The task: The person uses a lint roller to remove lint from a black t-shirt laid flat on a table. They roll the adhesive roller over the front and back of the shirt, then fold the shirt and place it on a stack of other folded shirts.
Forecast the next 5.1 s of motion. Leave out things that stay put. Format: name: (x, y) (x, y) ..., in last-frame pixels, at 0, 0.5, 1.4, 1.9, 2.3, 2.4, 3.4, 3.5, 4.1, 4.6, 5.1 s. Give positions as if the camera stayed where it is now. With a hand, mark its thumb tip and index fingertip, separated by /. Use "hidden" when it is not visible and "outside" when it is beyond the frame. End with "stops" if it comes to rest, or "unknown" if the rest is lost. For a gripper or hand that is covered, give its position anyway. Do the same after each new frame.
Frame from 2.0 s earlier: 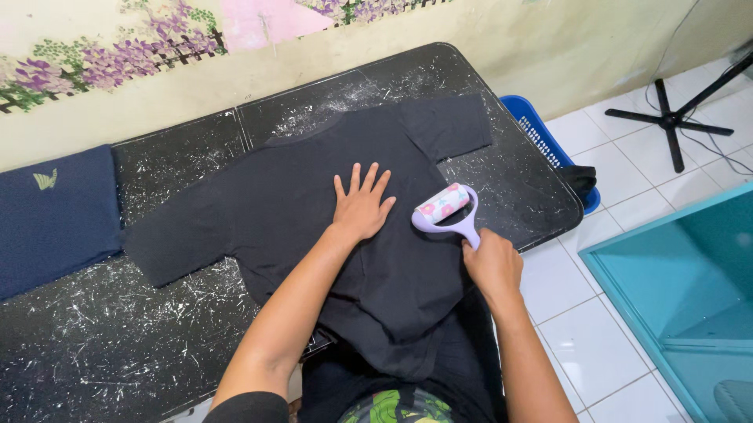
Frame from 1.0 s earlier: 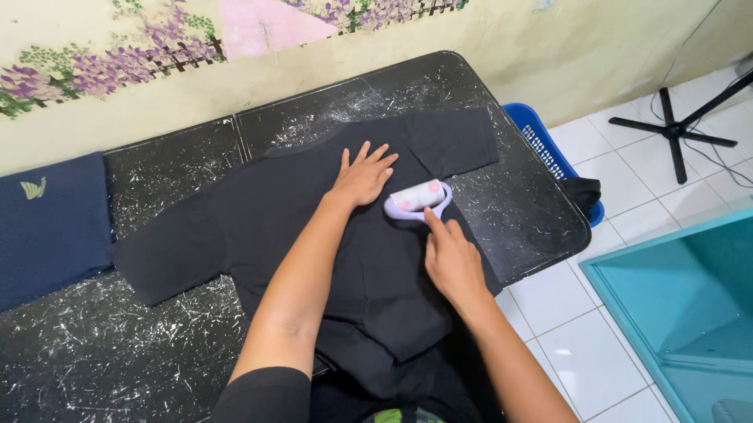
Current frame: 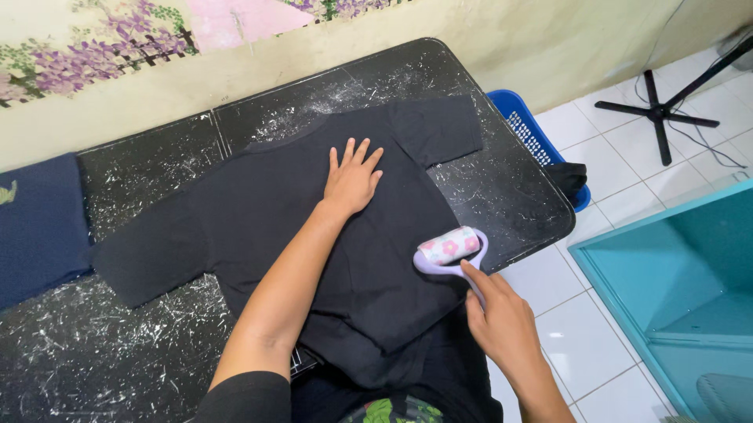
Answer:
lilac lint roller with floral roll: (453, 256) (430, 240) (339, 246) (329, 251) (331, 246) (340, 221) (325, 120) (323, 106) (317, 90) (282, 188) (276, 202)
black t-shirt: (326, 230) (326, 230) (350, 237) (340, 240) (330, 251) (330, 251) (324, 216) (321, 205) (326, 195) stops
left hand: (380, 174)/(380, 149) (339, 260)/(330, 225) (321, 340)/(310, 359) (305, 392)/(293, 378) (235, 408)/(225, 418) (227, 331)/(220, 328) (238, 155)/(230, 149) (231, 145)/(224, 138) (230, 137)/(207, 112) (232, 239)/(211, 240) (207, 225)/(201, 233)
right hand: (472, 294)/(465, 262) (452, 275)/(443, 243) (373, 255)/(355, 239) (365, 255)/(343, 243) (364, 251)/(357, 222) (369, 231)/(373, 220) (350, 117)/(343, 108) (347, 107)/(344, 102) (343, 92)/(332, 78) (319, 209)/(301, 166) (294, 229)/(285, 197)

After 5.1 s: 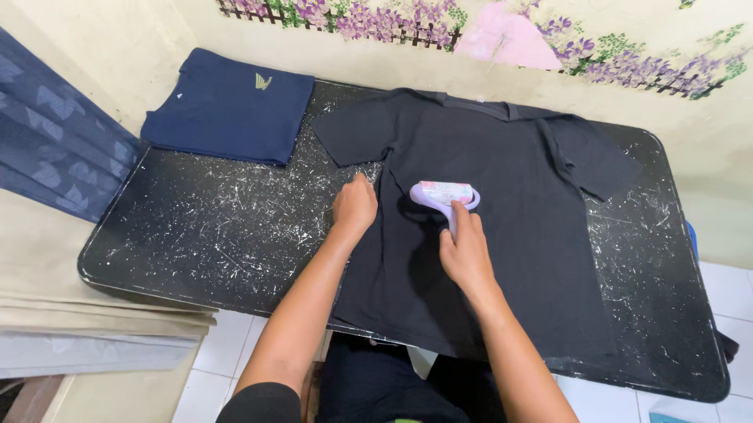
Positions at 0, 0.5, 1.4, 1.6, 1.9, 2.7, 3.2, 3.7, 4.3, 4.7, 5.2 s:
lilac lint roller with floral roll: (447, 201) (414, 172) (399, 222) (403, 199) (389, 270) (398, 283) (452, 291) (473, 264) (483, 260) (508, 346) (515, 211)
left hand: (374, 184)/(364, 187) (369, 187)/(362, 193) (367, 209)/(359, 213) (363, 232)/(353, 234) (348, 243)/(340, 246) (354, 236)/(352, 234) (414, 248)/(415, 233) (418, 264)/(419, 233) (418, 257)/(421, 231) (440, 262)/(437, 233) (466, 280)/(463, 238)
right hand: (448, 230)/(456, 201) (410, 196)/(421, 172) (399, 250)/(405, 224) (398, 221)/(406, 200) (390, 299)/(395, 272) (393, 307)/(398, 283) (452, 321)/(450, 293) (470, 286)/(468, 266) (475, 280)/(474, 259) (509, 376)/(502, 349) (503, 228)/(504, 212)

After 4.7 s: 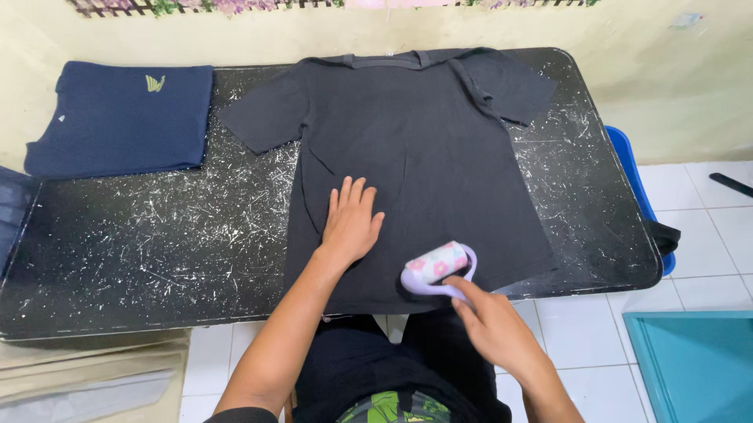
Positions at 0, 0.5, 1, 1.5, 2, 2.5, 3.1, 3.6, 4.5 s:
lilac lint roller with floral roll: (441, 271) (431, 145) (491, 242) (490, 125) (536, 211) (502, 133) (555, 254) (602, 157) (574, 156)
left hand: (381, 216)/(372, 188) (409, 226)/(397, 186) (427, 216)/(419, 184) (452, 236)/(441, 200) (471, 231)/(458, 194) (474, 235)/(461, 195) (476, 235)/(461, 196) (514, 274)/(509, 228) (302, 148)/(301, 133)
right hand: (457, 302)/(448, 280) (430, 166)/(429, 151) (500, 272)/(490, 254) (486, 142)/(486, 129) (532, 237)/(526, 221) (496, 153)/(494, 138) (551, 284)/(545, 265) (586, 180)/(593, 164) (407, 227)/(410, 199)

